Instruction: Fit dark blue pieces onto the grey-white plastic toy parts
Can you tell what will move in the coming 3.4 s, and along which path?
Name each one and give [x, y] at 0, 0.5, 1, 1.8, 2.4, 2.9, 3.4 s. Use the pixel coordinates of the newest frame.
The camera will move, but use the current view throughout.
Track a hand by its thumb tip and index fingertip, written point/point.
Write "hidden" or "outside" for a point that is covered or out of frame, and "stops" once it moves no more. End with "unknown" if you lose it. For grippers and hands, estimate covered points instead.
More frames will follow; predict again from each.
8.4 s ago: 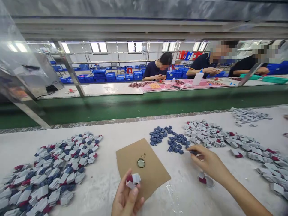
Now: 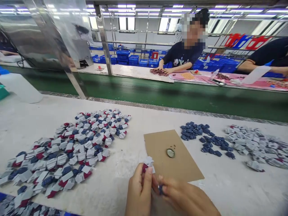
grey-white toy part with red tip: [148, 165] [160, 169] [156, 160] [148, 163] [161, 179] [163, 183] [165, 186]
dark blue plastic piece: hidden hidden [167, 182] [171, 152] [182, 170] [180, 176] [175, 180]
left hand: [152, 166]/[155, 177] [160, 172]/[159, 165] [159, 162]/[162, 170] [152, 166]/[151, 163] [170, 184]/[161, 173] unknown

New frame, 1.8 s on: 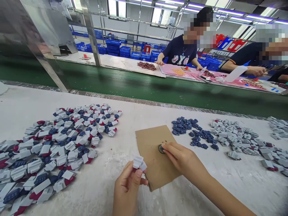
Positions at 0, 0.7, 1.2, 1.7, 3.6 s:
grey-white toy part with red tip: [139, 164] [154, 183] [156, 186] [158, 190] hidden
dark blue plastic piece: [163, 148] [176, 170] [174, 179] [169, 183] hidden
grey-white toy part with red tip: [234, 155] [234, 155] [234, 155] [234, 155] [242, 169]
left hand: [144, 168]/[143, 163] [164, 189]/[153, 175] unknown
right hand: [166, 149]/[161, 151] [176, 171]/[171, 163] [179, 183]/[173, 177] [174, 187]/[167, 188] [228, 164]/[227, 166]

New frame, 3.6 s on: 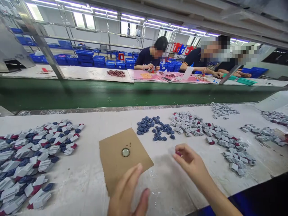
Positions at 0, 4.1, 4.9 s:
grey-white toy part with red tip: [177, 153] [74, 186] [81, 185]
left hand: [147, 185]/[144, 167] [90, 181]/[89, 177] [90, 185]/[89, 177]

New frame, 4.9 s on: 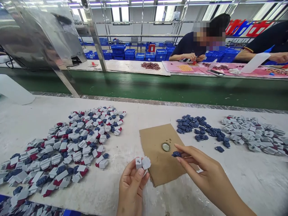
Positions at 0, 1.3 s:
dark blue plastic piece: [177, 154] [168, 144]
left hand: [143, 165]/[137, 158] [147, 167]/[146, 167]
right hand: [180, 159]/[174, 147] [170, 145]/[166, 143]

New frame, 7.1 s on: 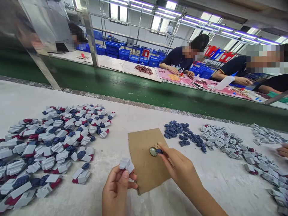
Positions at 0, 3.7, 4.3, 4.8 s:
grey-white toy part with red tip: [126, 166] [70, 182] stops
dark blue plastic piece: [159, 151] [80, 177] stops
grey-white toy part: hidden [168, 194] [142, 178] [143, 177]
dark blue plastic piece: hidden hidden [194, 144] [173, 161]
left hand: [129, 167]/[129, 167] [179, 190]/[169, 185] [146, 178]/[143, 164] [147, 179]/[138, 166]
right hand: [165, 155]/[157, 148] [198, 166]/[203, 151] [192, 146]/[190, 145] [177, 161]/[172, 161]

